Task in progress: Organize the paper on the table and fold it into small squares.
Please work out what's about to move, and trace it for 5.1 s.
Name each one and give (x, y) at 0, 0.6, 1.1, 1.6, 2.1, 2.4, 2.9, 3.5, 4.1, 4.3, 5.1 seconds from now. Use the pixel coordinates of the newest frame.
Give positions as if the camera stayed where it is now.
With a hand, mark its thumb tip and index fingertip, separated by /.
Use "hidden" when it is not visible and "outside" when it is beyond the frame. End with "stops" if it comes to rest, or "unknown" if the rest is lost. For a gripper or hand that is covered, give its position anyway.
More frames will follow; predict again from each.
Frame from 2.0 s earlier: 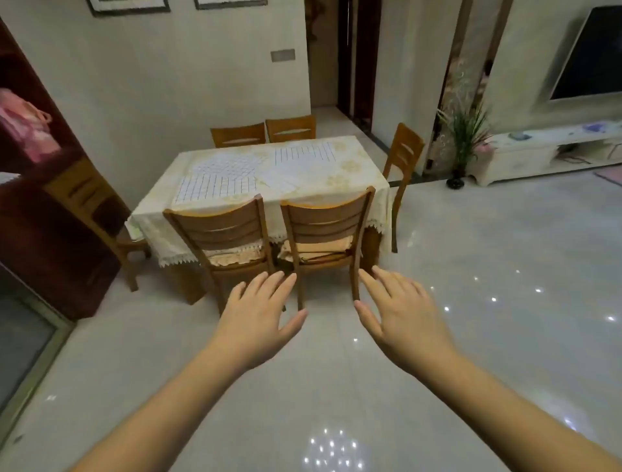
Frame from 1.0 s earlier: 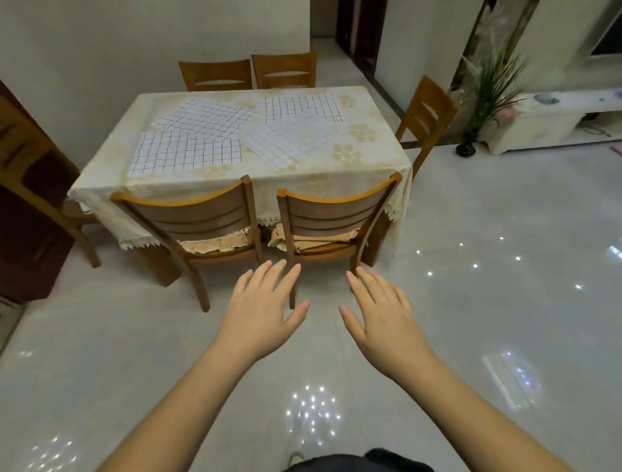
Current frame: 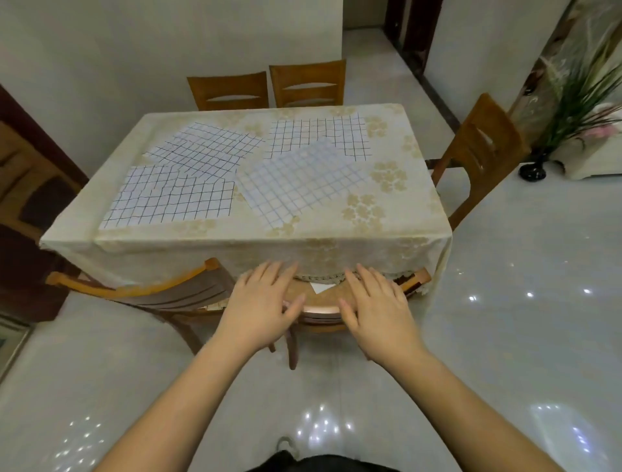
white grid-patterned paper sheet: (301, 181) (301, 181) (301, 181) (301, 181) (301, 181) (290, 202) (301, 208) (318, 216) (321, 225) stops
left hand: (305, 294)/(297, 259) (266, 218)/(268, 202) (255, 209)/(253, 193) (245, 213)/(243, 207) (242, 228)/(246, 211) (242, 230)/(248, 201) (254, 211)/(257, 208) (308, 182)/(310, 178) (328, 179)/(326, 178) (323, 175)/(325, 171) (290, 186)/(285, 190)
right hand: (342, 300)/(350, 278) (279, 213)/(289, 197) (267, 214)/(271, 202) (261, 233)/(263, 221) (276, 234)/(270, 220) (276, 224)/(269, 219) (305, 215)/(304, 206) (359, 199)/(358, 201) (371, 197)/(371, 197) (372, 192)/(370, 193) (364, 198)/(377, 191)

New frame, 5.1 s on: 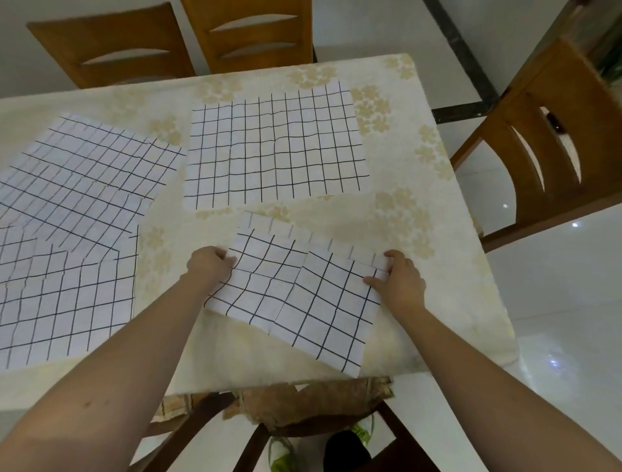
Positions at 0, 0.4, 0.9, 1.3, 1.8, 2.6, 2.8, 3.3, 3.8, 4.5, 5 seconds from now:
white grid-patterned paper sheet: (296, 290) (300, 289) (300, 306) (306, 320) (306, 307) (292, 340) (291, 349) (285, 354) (282, 349) (285, 333) (292, 343)
left hand: (234, 256)/(227, 260) (235, 251)/(226, 246) (224, 270)/(223, 294) (239, 297)/(240, 297) (231, 283)/(238, 306) (227, 342)/(223, 348) (225, 343)/(223, 362) (217, 365)/(212, 355) (205, 329)/(217, 336) (282, 368)/(281, 371) (260, 362)/(256, 377)
right hand: (364, 278)/(385, 256) (372, 270)/(383, 264) (379, 254)/(398, 280) (390, 280)/(395, 296) (397, 273)/(392, 280) (391, 343)/(405, 358) (389, 355)/(393, 362) (388, 374)/(396, 377) (361, 324)/(361, 320) (306, 261)/(317, 257) (316, 279)/(324, 266)

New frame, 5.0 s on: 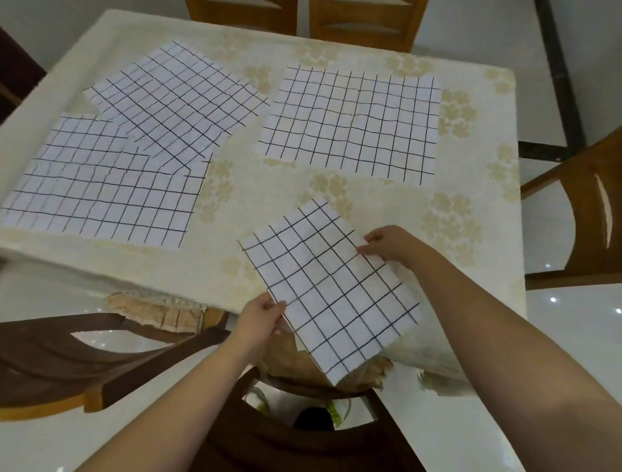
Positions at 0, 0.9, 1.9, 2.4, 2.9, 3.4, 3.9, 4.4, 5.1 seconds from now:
white grid-patterned paper sheet: (328, 285) (326, 275) (299, 282) (301, 293) (307, 286) (300, 305) (298, 313) (301, 303) (287, 295)
left hand: (284, 301)/(278, 312) (268, 272)/(269, 265) (262, 234)/(264, 224) (304, 255)/(310, 254) (241, 225)/(268, 225) (275, 277)/(284, 266) (269, 273)/(278, 266) (259, 272)/(274, 270) (253, 274)/(261, 252)
right hand: (356, 248)/(365, 241) (379, 292)/(379, 302) (368, 283)/(366, 274) (319, 289)/(321, 268) (341, 267)/(366, 287) (351, 312)/(345, 289) (355, 302)/(349, 294) (359, 306)/(342, 299) (335, 299)/(323, 301)

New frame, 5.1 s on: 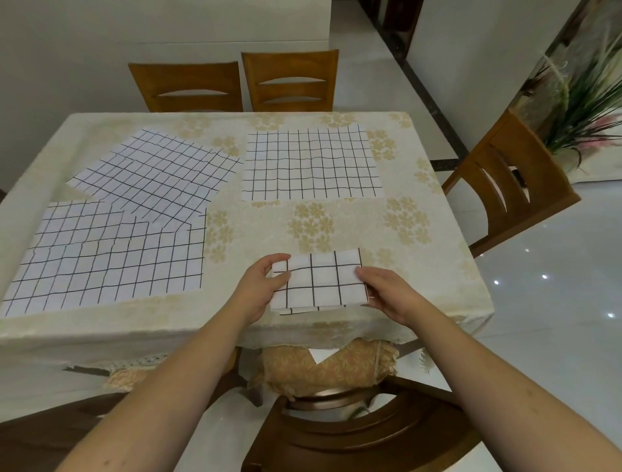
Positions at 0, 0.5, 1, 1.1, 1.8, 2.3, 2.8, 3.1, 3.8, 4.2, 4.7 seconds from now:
white grid-patterned paper sheet: (319, 281) (307, 285) (331, 308) (344, 313) (523, 385) outside outside outside outside outside outside
left hand: (289, 274)/(290, 257) (278, 283)/(283, 286) (300, 295)/(305, 291) (308, 294)/(314, 295) (480, 352)/(477, 353) outside outside outside outside outside outside
right hand: (355, 272)/(346, 277) (343, 281)/(335, 288) (372, 305)/(366, 311) (382, 313)/(379, 322) (581, 407)/(578, 413) outside outside outside outside outside outside

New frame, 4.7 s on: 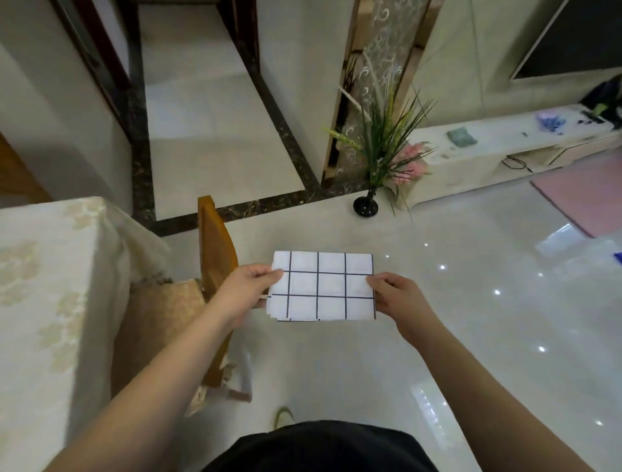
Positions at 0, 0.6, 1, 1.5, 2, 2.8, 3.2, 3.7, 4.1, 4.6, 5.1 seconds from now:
white grid-patterned paper sheet: (322, 286) (304, 212) (298, 177) (243, 156) (195, 147) (144, 160) (113, 193) (75, 235) (67, 250) stops
left hand: (282, 271)/(289, 275) (272, 197)/(278, 206) (270, 162)/(277, 169) (212, 146)/(218, 152) (162, 139)/(170, 147) (119, 155)/(127, 158) (91, 201)/(101, 204) (47, 246)/(60, 251) (32, 266)/(43, 272) (52, 264)/(45, 277) (34, 264)/(39, 271)
right hand: (369, 280)/(365, 285) (337, 194)/(335, 199) (326, 157)/(326, 160) (264, 133)/(263, 137) (211, 122)/(211, 125) (144, 132)/(150, 135) (106, 157)/(115, 163) (67, 201)/(72, 200) (57, 216)/(64, 217) (53, 209)/(61, 209) (39, 200)/(45, 203)

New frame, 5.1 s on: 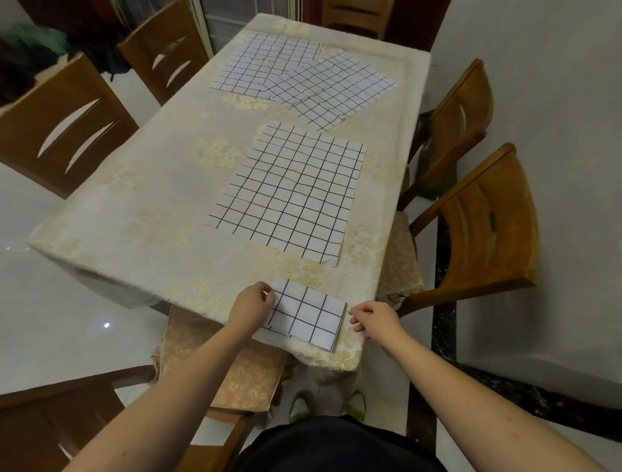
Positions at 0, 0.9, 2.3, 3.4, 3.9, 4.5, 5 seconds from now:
white grid-patterned paper sheet: (292, 190) (292, 190) (292, 190) (303, 189) (310, 185) (308, 175) (310, 123)
left hand: (272, 290)/(271, 291) (305, 253)/(302, 256) (256, 169)/(252, 170) (242, 162)/(243, 165) (252, 156)/(251, 160) (236, 138)/(237, 148) (216, 83)/(220, 96)
right hand: (353, 310)/(350, 314) (391, 245)/(387, 250) (353, 195)/(353, 196) (353, 194)/(353, 198) (362, 185)/(363, 190) (371, 153)/(371, 160) (384, 107)/(383, 116)

